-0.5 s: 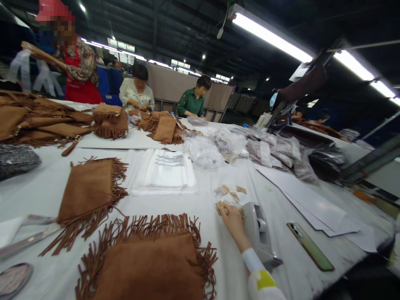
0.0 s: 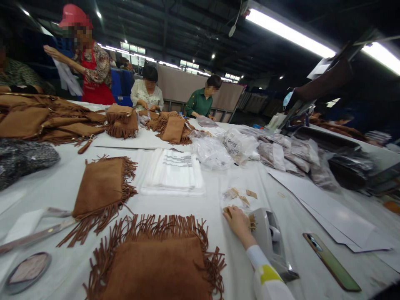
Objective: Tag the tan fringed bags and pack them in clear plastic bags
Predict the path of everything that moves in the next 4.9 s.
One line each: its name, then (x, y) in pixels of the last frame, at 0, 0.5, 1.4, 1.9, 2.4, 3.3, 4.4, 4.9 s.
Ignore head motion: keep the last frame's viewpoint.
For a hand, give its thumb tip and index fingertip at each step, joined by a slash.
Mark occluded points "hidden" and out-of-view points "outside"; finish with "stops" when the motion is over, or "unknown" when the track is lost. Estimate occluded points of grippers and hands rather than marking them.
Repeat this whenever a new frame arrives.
kraft paper hang tag with string: (241, 218) (222, 232) (178, 276) (173, 284) (169, 290) (154, 295) hidden hidden
right hand: (226, 213)/(228, 213) (221, 225)/(217, 225) outside (115, 296)/outside (123, 293)/(124, 297) outside unknown

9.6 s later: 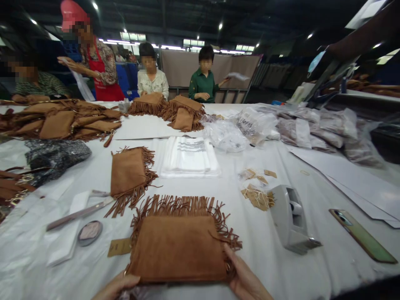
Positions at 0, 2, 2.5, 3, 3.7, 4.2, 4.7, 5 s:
tan fringed bag: (179, 246) hidden (193, 284) (201, 230) (198, 227) stops
kraft paper hang tag with string: (119, 247) hidden hidden (153, 233) (171, 230) (183, 228) stops

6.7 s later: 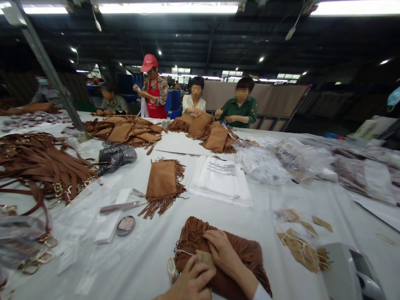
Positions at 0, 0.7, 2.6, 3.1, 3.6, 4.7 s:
tan fringed bag: (222, 258) (220, 254) (208, 258) (211, 252) (210, 270) (218, 273)
kraft paper hang tag with string: (205, 260) (207, 261) (201, 269) (200, 273) (199, 276) (188, 259)
small clear plastic packet: (286, 216) (286, 216) (286, 216) (291, 218) (265, 243) (194, 251)
left hand: (212, 299)/(206, 290) (211, 284)/(207, 280) unknown
right hand: (212, 241)/(202, 238) (211, 229)/(213, 226) (233, 284)/(234, 264) (277, 224)/(278, 221) (276, 239)/(268, 243) (199, 282)/(193, 277)

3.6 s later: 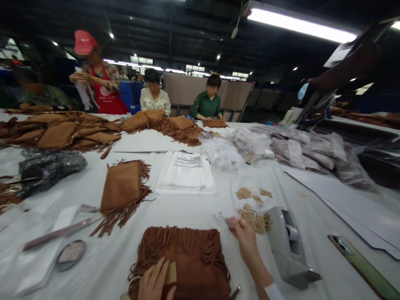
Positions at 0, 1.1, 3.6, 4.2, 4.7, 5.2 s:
tan fringed bag: (181, 262) (187, 264) (175, 242) stops
kraft paper hang tag with string: (170, 273) (156, 262) (157, 277) stops
small clear plastic packet: (226, 221) (160, 252) (154, 250) stops
left hand: (172, 280)/(171, 261) (150, 275)/(153, 252) (113, 262)/(108, 240) (72, 242)/(76, 240) (173, 173)/(177, 170) (185, 175)/(183, 176)
right hand: (233, 216)/(229, 220) (166, 282)/(160, 279) unknown

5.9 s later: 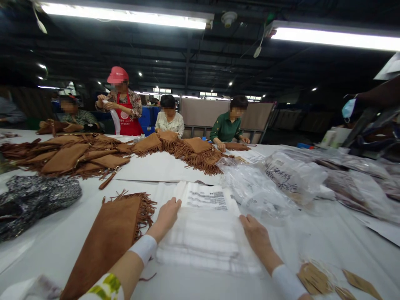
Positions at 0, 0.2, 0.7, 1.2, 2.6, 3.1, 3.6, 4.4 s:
clear plastic bag with printed text: (206, 229) (211, 228) (202, 275) outside outside outside outside outside
left hand: (177, 211)/(183, 209) (175, 208)/(172, 204) (157, 260)/(145, 266) outside outside unknown
right hand: (245, 222)/(239, 223) (256, 226)/(256, 226) (259, 278)/outside outside outside outside unknown

